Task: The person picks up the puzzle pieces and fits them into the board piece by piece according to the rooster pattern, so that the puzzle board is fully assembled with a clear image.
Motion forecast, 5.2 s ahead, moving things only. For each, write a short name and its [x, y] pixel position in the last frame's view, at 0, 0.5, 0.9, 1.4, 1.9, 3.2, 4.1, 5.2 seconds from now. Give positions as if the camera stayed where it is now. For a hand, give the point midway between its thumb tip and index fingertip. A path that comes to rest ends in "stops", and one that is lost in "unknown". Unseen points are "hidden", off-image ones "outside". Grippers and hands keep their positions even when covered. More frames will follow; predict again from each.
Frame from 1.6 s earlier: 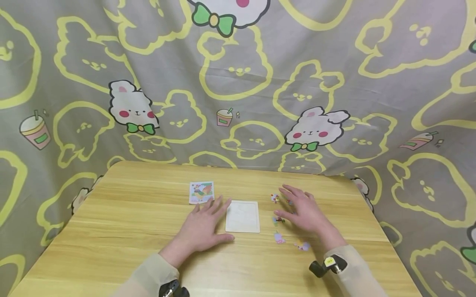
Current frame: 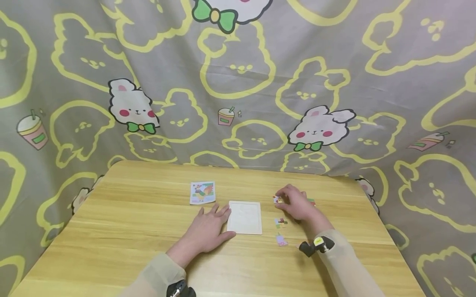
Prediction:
pink and white rooster-head puzzle piece: [277, 200] [277, 200] [278, 200] [277, 200] [277, 197] [257, 200] [245, 204] [234, 206]
right hand: [277, 201] [277, 202] [279, 202] [278, 201] [279, 198] [258, 202] [246, 205] [235, 208]

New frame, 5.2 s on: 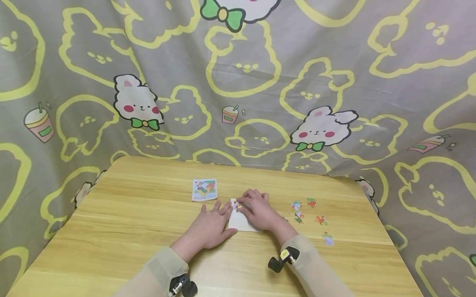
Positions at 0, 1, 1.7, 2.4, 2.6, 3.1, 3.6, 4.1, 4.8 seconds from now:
right hand: [237, 206] [236, 206] [246, 204] [270, 203] [278, 202] [292, 204] [298, 207] stops

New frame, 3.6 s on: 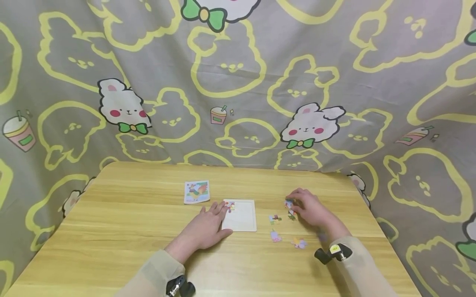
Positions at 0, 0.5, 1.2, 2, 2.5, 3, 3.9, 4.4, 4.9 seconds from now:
blue and teal puzzle piece: [289, 203] [290, 204] [288, 205] [285, 201] [285, 201] [278, 199] [260, 201] [248, 202] [241, 204]
right hand: [290, 205] [290, 205] [288, 206] [287, 201] [285, 202] [278, 200] [259, 202] [248, 203] [240, 206]

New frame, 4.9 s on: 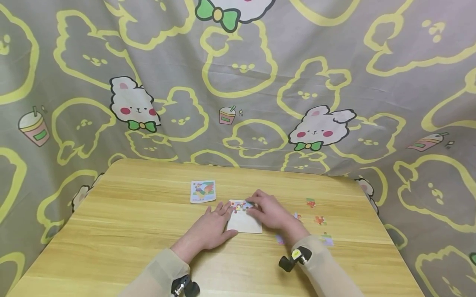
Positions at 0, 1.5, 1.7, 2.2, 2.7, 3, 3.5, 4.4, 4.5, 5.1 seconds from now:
right hand: [246, 207] [244, 208] [244, 208] [246, 207] [270, 202] [288, 202] [306, 200] [311, 202] stops

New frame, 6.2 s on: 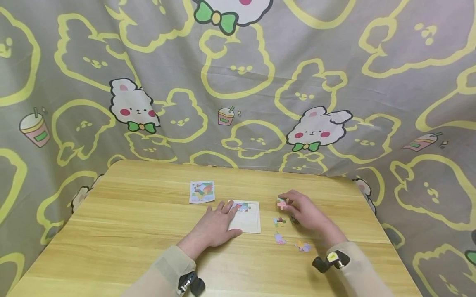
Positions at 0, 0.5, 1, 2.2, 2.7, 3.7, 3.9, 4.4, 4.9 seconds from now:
green and orange corner puzzle piece: [282, 203] [266, 206] [256, 207] [253, 208] stops
right hand: [282, 203] [266, 205] [256, 208] [251, 209] [251, 209] [251, 209] [255, 206] [271, 209] [279, 222]

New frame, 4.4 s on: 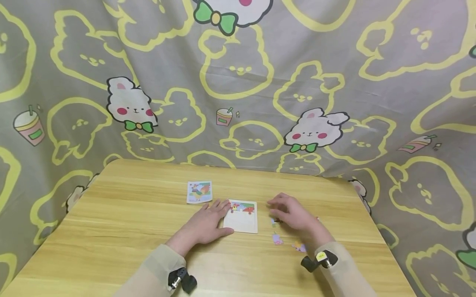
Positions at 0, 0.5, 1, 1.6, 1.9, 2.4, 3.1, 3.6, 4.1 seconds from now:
light blue, green and brown puzzle piece: [274, 221] [276, 221] [276, 221] [274, 220] [273, 220] [266, 217] [249, 218] [240, 217] [233, 216]
right hand: [269, 209] [276, 223] [277, 224] [275, 222] [274, 222] [266, 219] [248, 216] [239, 217] [231, 216]

